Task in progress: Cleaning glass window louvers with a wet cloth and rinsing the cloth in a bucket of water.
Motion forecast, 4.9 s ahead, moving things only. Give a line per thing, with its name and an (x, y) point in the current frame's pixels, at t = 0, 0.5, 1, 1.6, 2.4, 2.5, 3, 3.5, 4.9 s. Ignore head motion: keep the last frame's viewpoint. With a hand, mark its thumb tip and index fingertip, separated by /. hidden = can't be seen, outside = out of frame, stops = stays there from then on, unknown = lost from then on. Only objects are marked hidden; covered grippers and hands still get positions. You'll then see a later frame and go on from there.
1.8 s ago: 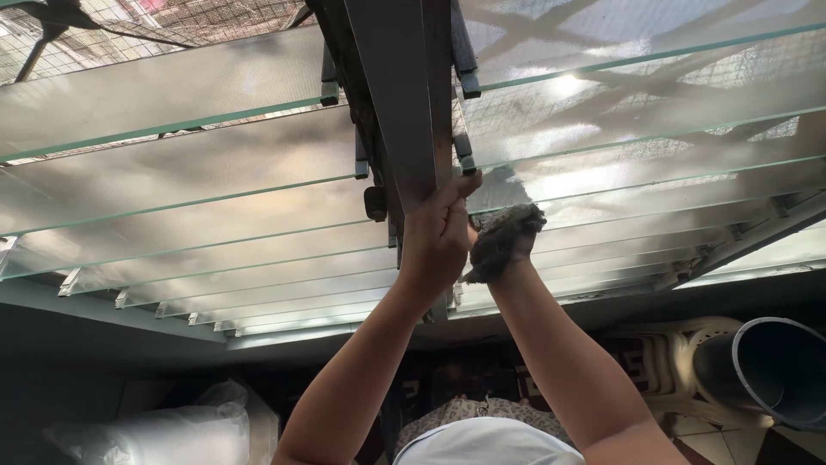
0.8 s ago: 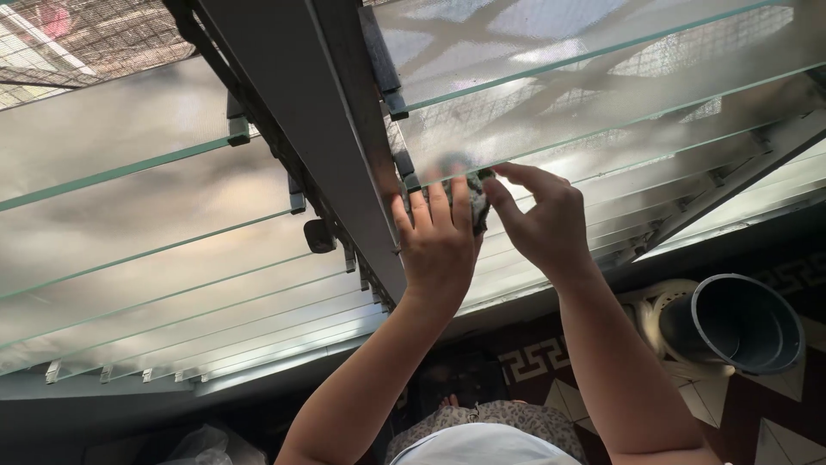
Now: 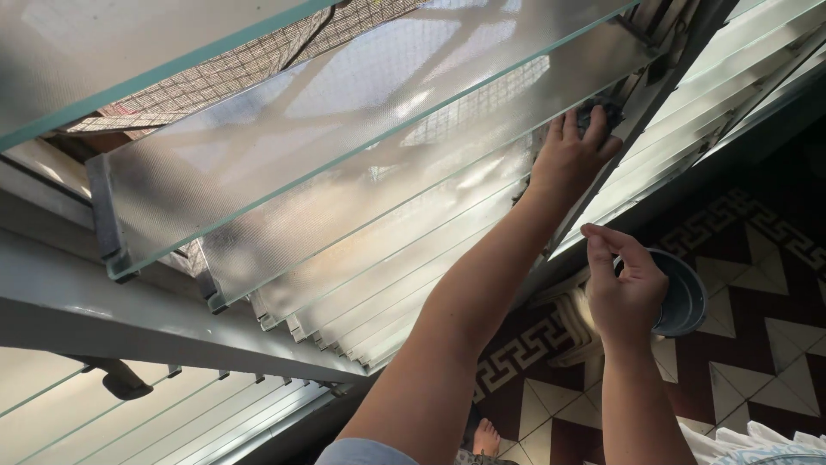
grey-blue cleaning cloth: (594, 123) (412, 209) (278, 287) (412, 135) (516, 285) (518, 295) (514, 302) (505, 312) (482, 368)
left hand: (593, 155)/(606, 136) (420, 229)/(421, 223) (279, 304)/(268, 279) (440, 163)/(439, 142) (499, 309)/(519, 281) (501, 317)/(521, 290) (500, 315)/(515, 296) (498, 328)/(502, 309) (478, 371)/(480, 361)
right hand: (594, 237)/(587, 227) (507, 219)/(502, 211) (472, 229)/(465, 220) (440, 185)/(435, 159) (593, 347)/(594, 332) (593, 356)/(594, 341) (552, 314)/(556, 302) (518, 330)/(519, 322) (484, 386)/(487, 363)

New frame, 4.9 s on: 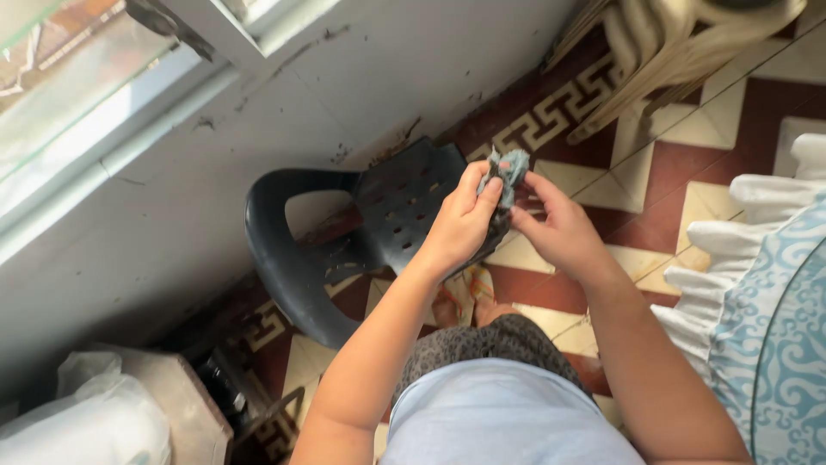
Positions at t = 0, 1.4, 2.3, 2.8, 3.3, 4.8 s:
grey-blue cleaning cloth: (506, 181) outside (606, 65) (575, 80) (612, 75) (596, 71)
left hand: (499, 180)/(502, 167) outside (576, 70)/(572, 67) (558, 88)/(552, 65) (628, 18)/(612, 42) (607, 40)/(595, 56)
right hand: (512, 212)/(516, 174) outside (641, 66)/(634, 49) (581, 101)/(602, 80) (602, 72)/(578, 82) (588, 82)/(575, 89)

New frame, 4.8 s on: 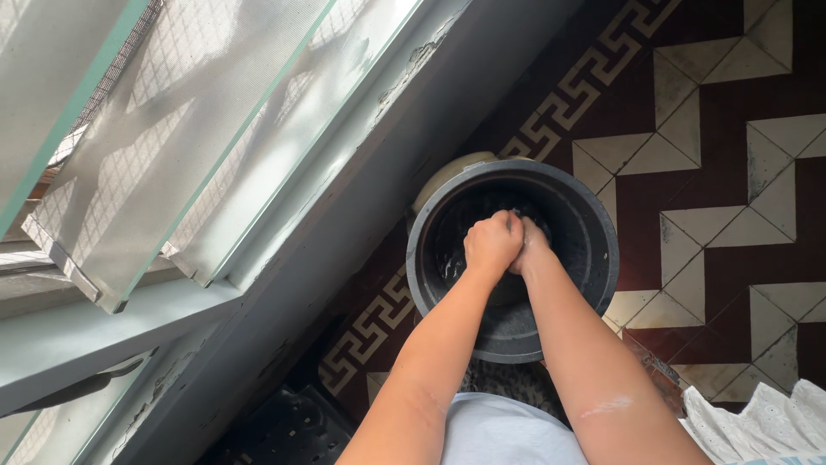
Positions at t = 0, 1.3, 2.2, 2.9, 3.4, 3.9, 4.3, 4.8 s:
grey-blue cleaning cloth: (516, 222) (496, 233) (488, 252) (512, 225) (518, 228) (503, 266) (514, 254) (504, 241)
left hand: (515, 217)/(508, 223) (477, 203)/(497, 209) (472, 271)/(469, 231) (487, 204)/(507, 215) (502, 215)/(497, 222) (486, 278)/(491, 240) (488, 263)/(490, 239) (488, 222)/(487, 228)
right hand: (515, 214)/(502, 224) (484, 213)/(501, 201) (498, 264)/(517, 230) (491, 219)/(520, 213) (515, 218)/(518, 227) (514, 273)/(524, 243) (525, 274)/(538, 254) (505, 262)/(512, 233)

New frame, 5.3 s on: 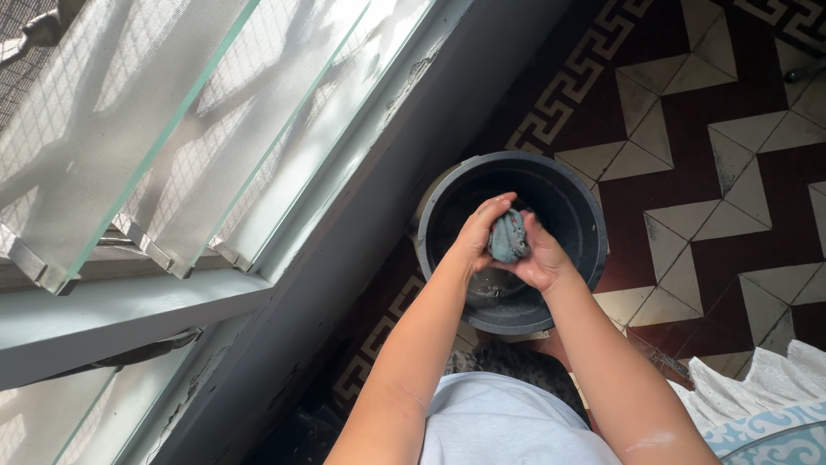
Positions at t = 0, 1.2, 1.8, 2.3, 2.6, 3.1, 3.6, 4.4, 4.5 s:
grey-blue cleaning cloth: (508, 236) (531, 248) (512, 239) (516, 233) (522, 216) (514, 202) (506, 240) (577, 246) (589, 246)
left hand: (505, 203)/(514, 198) (511, 261)/(536, 230) (505, 232)/(503, 227) (506, 240)/(507, 235) (517, 227)/(517, 223) (494, 228)/(484, 185) (497, 246)/(487, 218) (544, 215)/(529, 219) (550, 216)/(534, 219)
right hand: (529, 219)/(529, 205) (506, 274)/(523, 267) (511, 255)/(518, 246) (520, 225)/(526, 219) (522, 203)/(529, 204) (527, 217)/(527, 204) (504, 247)/(525, 232) (603, 229)/(595, 219) (622, 232)/(616, 214)

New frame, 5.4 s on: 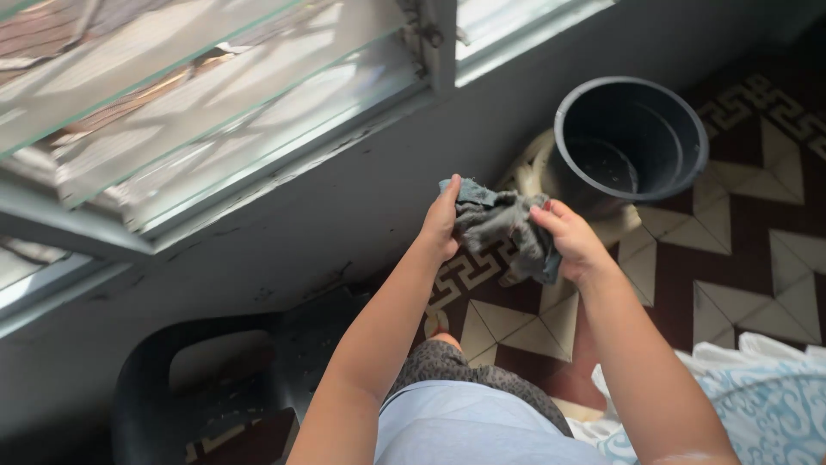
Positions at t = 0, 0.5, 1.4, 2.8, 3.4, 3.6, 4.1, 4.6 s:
grey-blue cleaning cloth: (501, 226) (469, 249) (505, 288) (454, 259) (486, 273) (491, 287) (502, 310) (472, 321)
left hand: (456, 177)/(476, 186) (507, 250)/(505, 244) (491, 296)/(476, 272) (432, 290)/(426, 255) (485, 317)/(479, 287) (485, 315)/(478, 286) (486, 324)/(464, 293) (467, 333)/(447, 304)
right hand: (534, 210)/(524, 201) (493, 258)/(489, 265) (496, 276)/(475, 264) (455, 235)/(430, 216) (486, 245)/(465, 236) (488, 272)/(470, 260) (502, 304)/(482, 287) (470, 315)/(446, 293)

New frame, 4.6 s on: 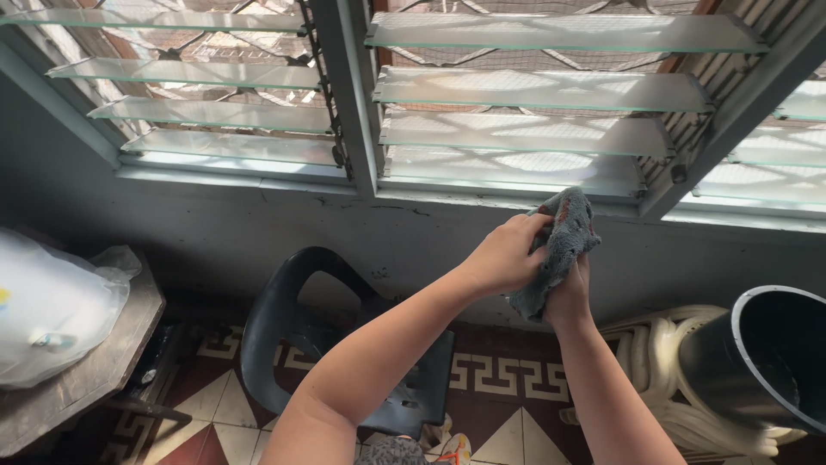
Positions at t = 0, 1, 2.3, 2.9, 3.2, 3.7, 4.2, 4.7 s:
grey-blue cleaning cloth: (558, 249) (339, 239) (306, 235) (277, 163) (239, 26) outside outside outside
left hand: (550, 246)/(553, 217) (318, 274)/(300, 263) (306, 268)/(292, 263) (271, 200)/(246, 183) (241, 60)/(210, 20) outside outside outside
right hand: (563, 239)/(555, 216) (342, 245)/(331, 230) (316, 242)/(305, 237) (288, 177)/(276, 167) (226, 45)/outside outside outside outside

